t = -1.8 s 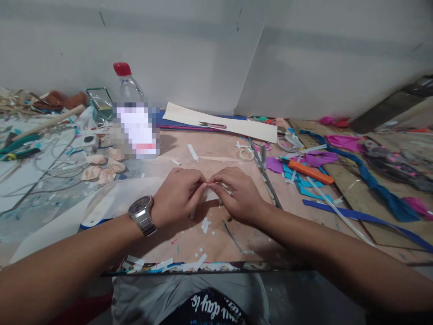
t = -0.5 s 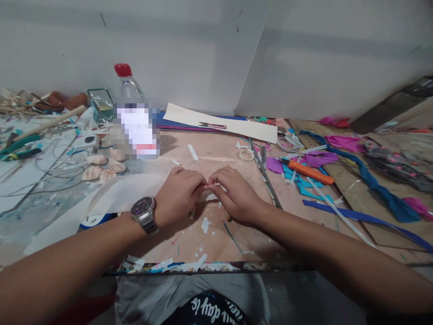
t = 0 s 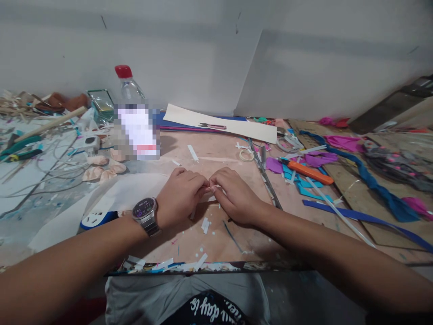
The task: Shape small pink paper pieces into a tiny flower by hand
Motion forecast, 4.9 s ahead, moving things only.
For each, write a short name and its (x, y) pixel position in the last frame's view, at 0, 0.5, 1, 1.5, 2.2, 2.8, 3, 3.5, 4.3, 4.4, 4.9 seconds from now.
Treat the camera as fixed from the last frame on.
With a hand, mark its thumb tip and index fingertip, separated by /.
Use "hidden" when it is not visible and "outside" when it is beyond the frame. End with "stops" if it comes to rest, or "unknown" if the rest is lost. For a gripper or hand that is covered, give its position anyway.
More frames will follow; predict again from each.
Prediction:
long pale pink crepe paper strip: (130, 190) (130, 190) (127, 196) (124, 195) stops
left hand: (210, 186)/(205, 193) (207, 188)/(206, 192) (207, 189)/(204, 195) (197, 184)/(199, 188) (196, 187)/(200, 192) (198, 192)/(203, 189) (193, 187)/(201, 181) (194, 181)/(196, 184) (190, 180)/(196, 184) (199, 184)/(200, 186) (205, 186)/(204, 193)

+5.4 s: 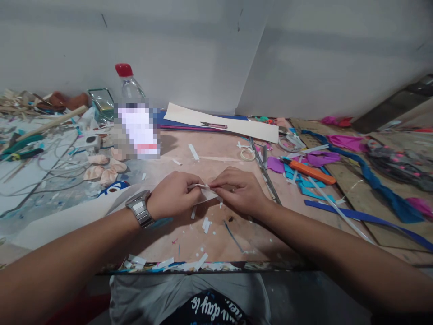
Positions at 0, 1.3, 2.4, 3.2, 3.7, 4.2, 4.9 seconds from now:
left hand: (199, 189)/(205, 196) (191, 181)/(190, 189) (207, 186)/(203, 194) (209, 189)/(204, 194) (210, 191)/(203, 195) (211, 190)/(204, 194) (206, 192)/(201, 199)

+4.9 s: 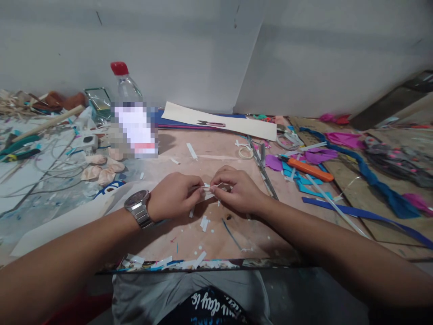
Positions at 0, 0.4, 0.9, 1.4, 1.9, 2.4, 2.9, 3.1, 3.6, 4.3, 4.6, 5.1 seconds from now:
long pale pink crepe paper strip: (122, 195) (122, 197) (120, 199) (120, 199) (120, 197) (122, 194) (122, 195) (120, 195) (154, 186) (143, 172) (184, 181) (165, 185)
left hand: (204, 190)/(200, 198) (209, 190)/(202, 199) (207, 189)/(201, 200) (200, 190)/(205, 198) (202, 188)/(200, 193) (207, 187)/(197, 191) (209, 187)/(193, 193) (206, 187)/(189, 192) (165, 170)/(157, 172) (81, 155)/(80, 161) (187, 169)/(187, 166) (214, 175)/(200, 180)
right hand: (212, 188)/(211, 190) (206, 189)/(207, 190) (209, 187)/(209, 187) (211, 188)/(207, 188) (212, 186)/(209, 188) (212, 185)/(210, 186) (211, 186)/(209, 187) (213, 182)/(211, 183) (226, 161)/(227, 162) (217, 174)/(216, 174) (213, 175)/(211, 176) (215, 175)/(212, 175)

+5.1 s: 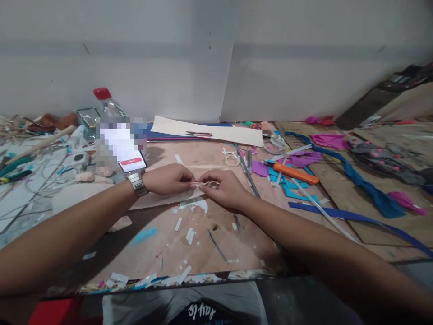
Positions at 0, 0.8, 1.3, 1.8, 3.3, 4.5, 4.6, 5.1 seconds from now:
left hand: (197, 186)/(186, 191) (188, 183)/(183, 188) (189, 178)/(184, 185) (187, 179)/(182, 184) (196, 184)/(179, 186) stops
right hand: (200, 185)/(197, 185) (202, 183)/(200, 177) (201, 177)/(201, 171) (203, 175)/(203, 172) (210, 175)/(205, 169) (208, 166)/(210, 166) (209, 165)/(209, 166) (208, 166)/(207, 174)

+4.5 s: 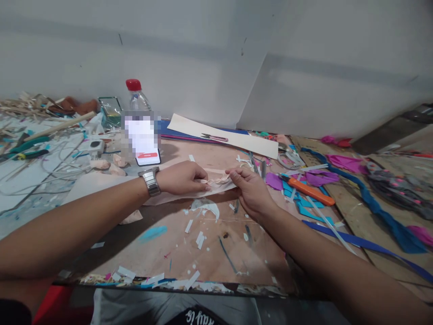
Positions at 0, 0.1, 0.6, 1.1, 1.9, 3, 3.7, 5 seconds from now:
left hand: (210, 188)/(196, 189) (211, 188)/(196, 190) (211, 187)/(197, 188) (214, 187)/(197, 188) (212, 185)/(194, 185) (217, 186)/(198, 187) (218, 192)/(200, 190) (209, 204)/(208, 191)
right hand: (229, 172)/(227, 172) (230, 171)/(226, 171) (228, 172)/(223, 180) (230, 176)/(222, 185) (224, 180)/(222, 188) (220, 192)/(215, 198) (212, 190)/(212, 202) (217, 189)/(215, 200)

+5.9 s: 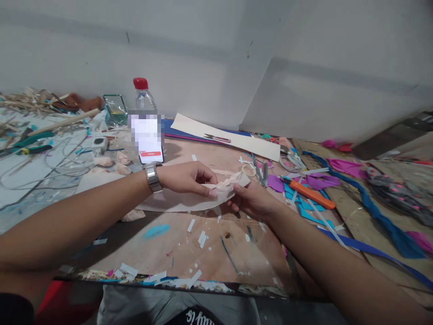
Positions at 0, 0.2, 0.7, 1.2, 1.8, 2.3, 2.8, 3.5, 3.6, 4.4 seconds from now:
right hand: (233, 186)/(226, 190) (237, 181)/(228, 187) (241, 174)/(234, 181) (240, 177)/(232, 180) (239, 187)/(228, 186) (238, 196)/(224, 194) (228, 198)/(221, 194) (238, 182)/(231, 179) (239, 175)/(233, 170) (219, 193)/(219, 194)

